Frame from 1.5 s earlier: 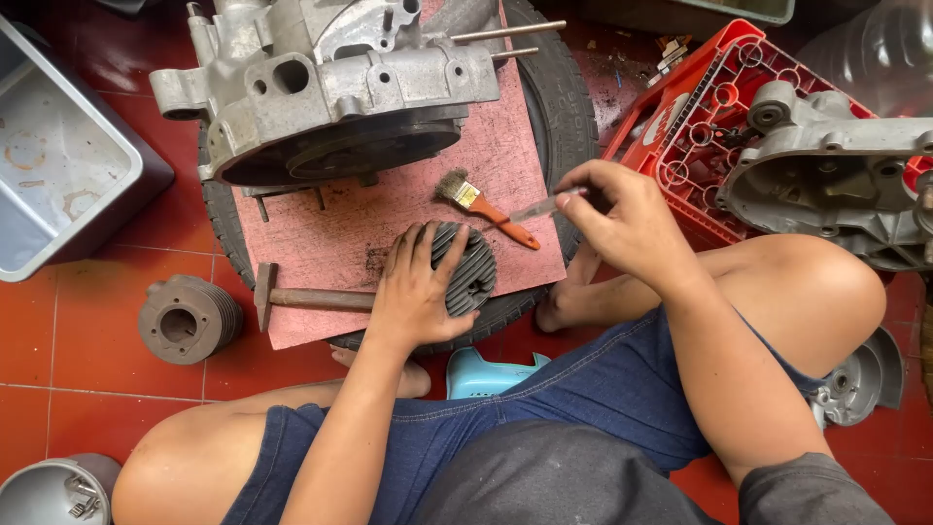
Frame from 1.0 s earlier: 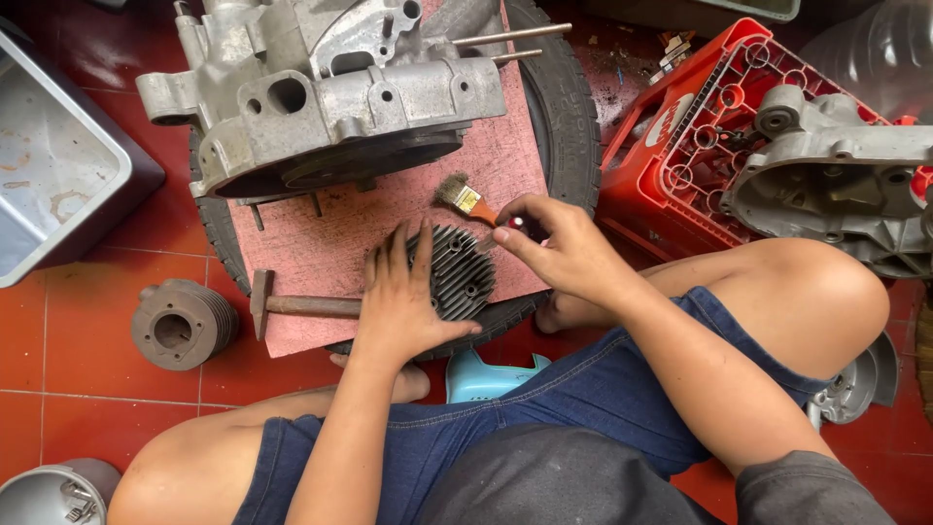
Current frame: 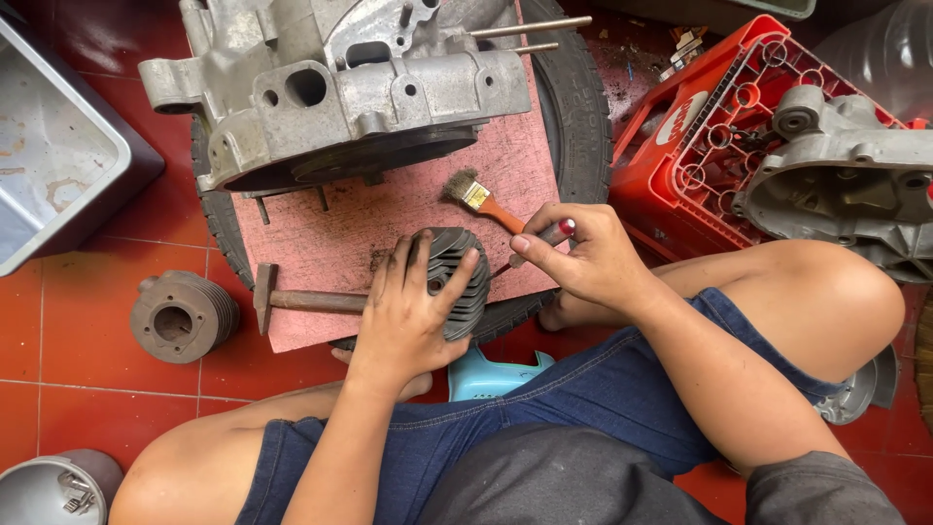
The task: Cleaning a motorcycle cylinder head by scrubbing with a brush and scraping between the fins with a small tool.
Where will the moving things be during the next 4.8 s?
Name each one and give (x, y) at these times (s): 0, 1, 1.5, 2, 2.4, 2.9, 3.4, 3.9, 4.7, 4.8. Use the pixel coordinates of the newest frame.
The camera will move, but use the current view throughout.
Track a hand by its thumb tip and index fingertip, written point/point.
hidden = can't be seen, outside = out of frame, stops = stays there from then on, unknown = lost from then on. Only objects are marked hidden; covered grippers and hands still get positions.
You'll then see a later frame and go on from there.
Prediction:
finned cylinder head: (446, 281) (442, 274) (438, 273) (435, 272) (429, 272) (431, 264) (432, 261) (436, 256) (436, 244) (436, 244)
orange-handled brush: (488, 204) (488, 204) (488, 204) (488, 204) (488, 204) (488, 204) (490, 199) (520, 227) (514, 245) (522, 253)
small red and clear screwdriver: (531, 246) (523, 240) (507, 252) (494, 261) (512, 251) (502, 254) (507, 257) (507, 257) hidden hidden
left hand: (463, 331)/(477, 252) (433, 269)/(436, 227) (416, 262)/(423, 232) (422, 275)/(422, 243) (416, 259)/(411, 231) (463, 266)/(405, 218) (478, 284)/(396, 217) (471, 290)/(416, 209) (458, 252)/(427, 195) (448, 239)/(426, 198)
right hand: (515, 242)/(520, 248) (517, 237)/(516, 233) (496, 261)/(491, 248) (502, 269)/(505, 260) (522, 254)/(525, 238) (530, 254)/(530, 234) (514, 218)/(528, 204) (551, 238)/(512, 237) (505, 247)/(499, 240) (512, 255)/(510, 246)

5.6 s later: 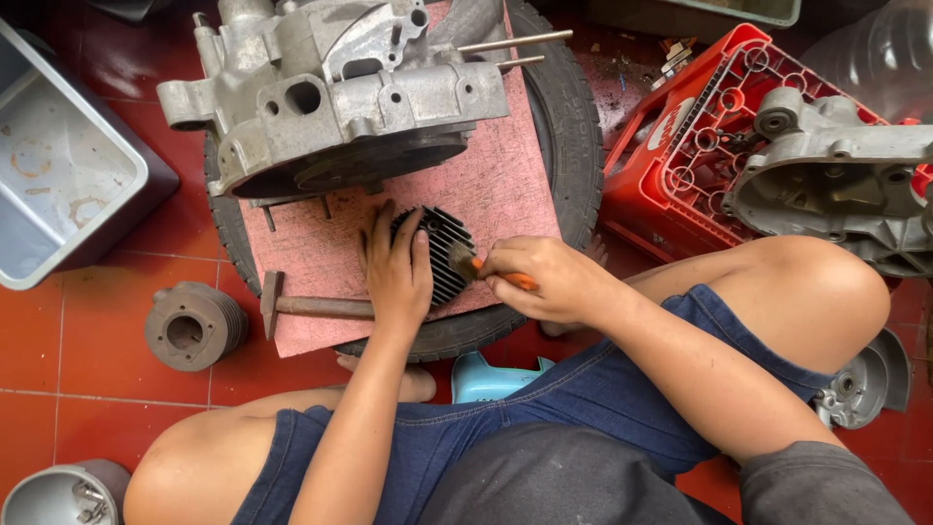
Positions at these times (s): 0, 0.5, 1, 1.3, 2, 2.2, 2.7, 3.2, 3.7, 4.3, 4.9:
orange-handled brush: (491, 271) (480, 277) (480, 296) (487, 291) (484, 294) (478, 299) (484, 302) (483, 301) (493, 277) (503, 269) (507, 265)
left hand: (423, 236)/(421, 210) (430, 238)/(430, 220) (426, 238)/(424, 216) (426, 236)/(422, 216) (423, 233)/(421, 215) (423, 235)/(422, 216) (421, 234)/(421, 215) (423, 237)/(422, 218) (423, 239)/(419, 218) (445, 252)/(434, 229) (440, 265)/(443, 234)
right hand: (489, 279)/(489, 280) (481, 281)/(484, 286) (481, 293)/(480, 298) (490, 282)/(489, 289) (490, 292)/(492, 296) (484, 298)/(487, 304) (486, 294)/(487, 301) (484, 296)/(485, 301) (491, 272)/(490, 280) (503, 261)/(499, 267) (505, 255)/(497, 260)

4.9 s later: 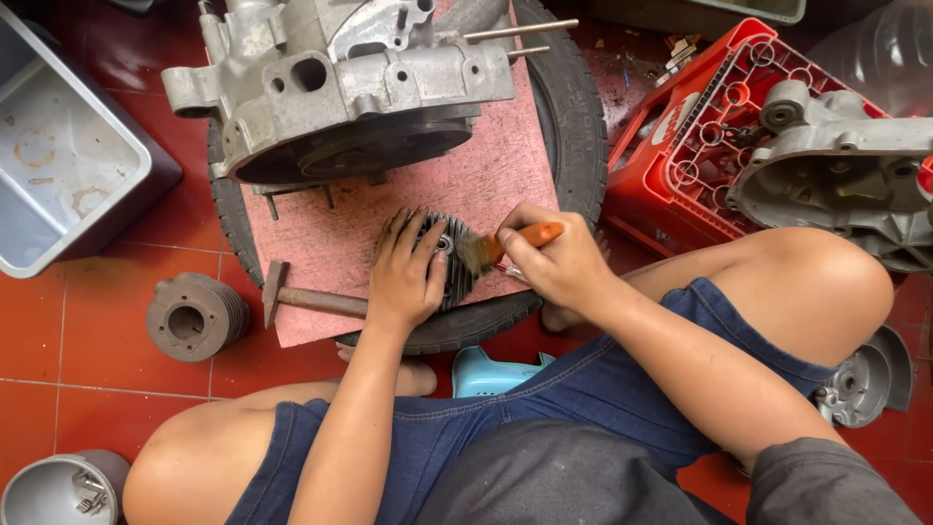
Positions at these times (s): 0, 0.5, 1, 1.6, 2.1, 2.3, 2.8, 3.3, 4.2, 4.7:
finned cylinder head: (439, 258) (438, 254) (435, 253) (434, 246) (430, 247) (433, 248) (436, 247) (433, 246) (432, 239) (425, 234)
orange-handled brush: (509, 244) (501, 270) (514, 229) (508, 228) (485, 244) (486, 248) (481, 257) (477, 261) (493, 250) (482, 270)
left hand: (440, 250)/(444, 220) (438, 247)/(421, 206) (458, 247)/(426, 217) (439, 241)/(400, 209) (436, 242)/(402, 211) (434, 239)/(419, 209) (434, 236)/(427, 203) (418, 229)/(404, 208) (439, 243)/(440, 209) (469, 277)/(466, 263)
right hand: (506, 237)/(498, 243) (498, 265)/(496, 272) (514, 219)/(508, 229) (506, 227)/(503, 224) (479, 256)/(474, 243) (482, 257)/(481, 246) (481, 270)/(474, 259) (474, 272)/(472, 264) (486, 274)/(476, 252) (490, 276)/(477, 258)

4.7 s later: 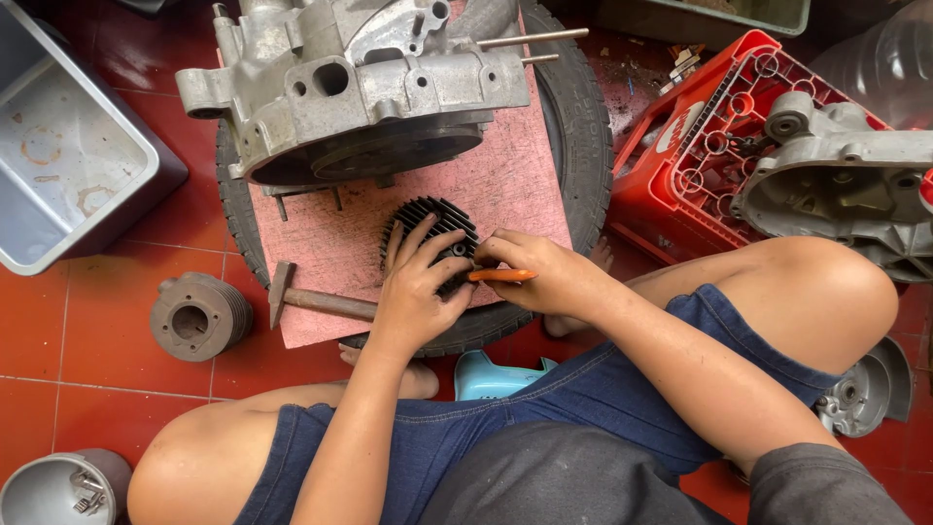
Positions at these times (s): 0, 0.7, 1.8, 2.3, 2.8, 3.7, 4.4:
orange-handled brush: (487, 276) (471, 266) (505, 250) (507, 266) (504, 268) (504, 239) (525, 215)
left hand: (473, 283)/(471, 268) (470, 282)/(465, 267) (427, 236)/(422, 209) (422, 227)/(421, 207) (437, 235)/(426, 205) (445, 234)/(440, 201) (439, 230)/(425, 204)
right hand: (495, 282)/(482, 264) (490, 285)/(482, 255) (494, 250)/(499, 255) (496, 260)/(506, 265) (488, 264)/(506, 270) (500, 236)/(506, 245) (509, 208)/(506, 217)

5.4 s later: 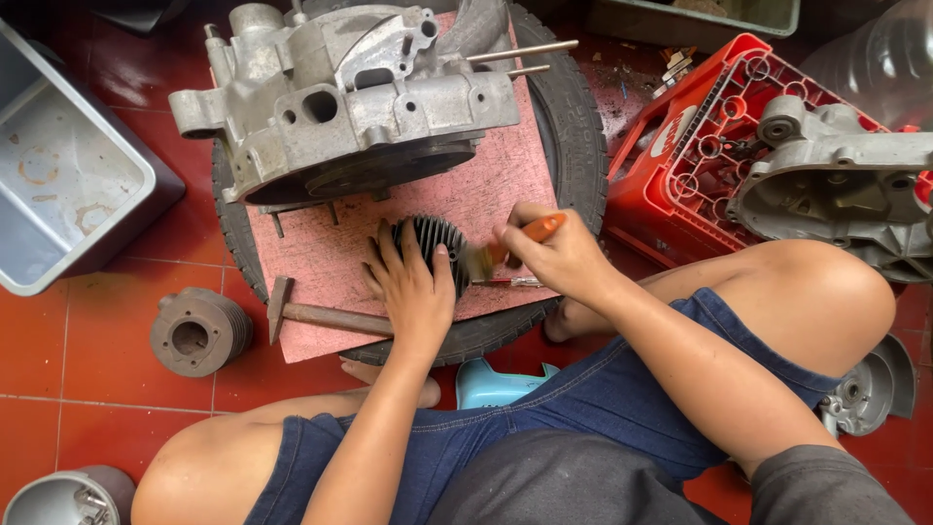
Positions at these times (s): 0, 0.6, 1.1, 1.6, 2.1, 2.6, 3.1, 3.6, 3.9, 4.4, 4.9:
orange-handled brush: (512, 244) (501, 254) (501, 269) (500, 283) (502, 286) (491, 307) (475, 300) (497, 251) (486, 259) (491, 266) (500, 270)
left hand: (442, 250)/(411, 224) (434, 234)/(409, 209) (429, 234)/(422, 218) (421, 246)/(395, 226) (421, 250)/(397, 233) (405, 241)/(392, 228) (419, 247)/(411, 221) (429, 241)/(411, 217) (429, 242)/(415, 219) stops
right hand: (502, 234)/(501, 252) (489, 257)/(488, 253) (500, 283)/(497, 274) (494, 292)/(502, 287) (488, 290)/(503, 292) (474, 313)/(491, 317) (470, 308)/(477, 311) (486, 259)/(485, 261) (476, 269)/(476, 270) (478, 266)/(480, 276) (488, 267)/(491, 278)

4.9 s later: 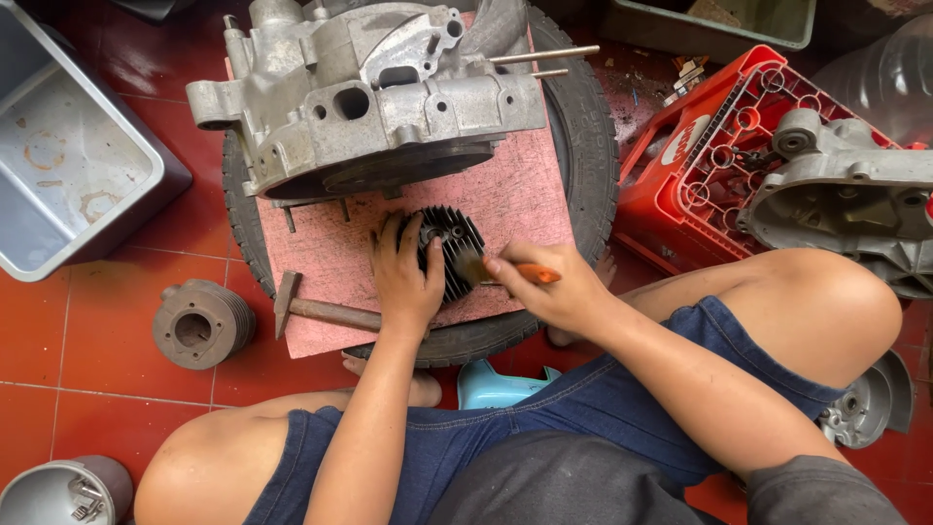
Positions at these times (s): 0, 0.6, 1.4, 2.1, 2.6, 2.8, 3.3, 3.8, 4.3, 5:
orange-handled brush: (506, 270) (512, 255) (517, 245) (500, 240) (488, 245) (487, 245) (487, 234) (487, 248) (487, 239) (491, 250)
left hand: (438, 240)/(424, 217) (458, 252)/(451, 231) (432, 244)/(410, 223) (459, 273)/(420, 197) (432, 241)/(420, 215) stops
right hand: (494, 267)/(497, 278) (500, 255)/(500, 262) (505, 243)/(500, 248) (486, 241)/(479, 234) (472, 236)/(487, 250) (465, 237)/(473, 254) (475, 223)/(482, 238) (472, 244)/(486, 256) (474, 229)/(480, 248) (471, 244)/(477, 256)

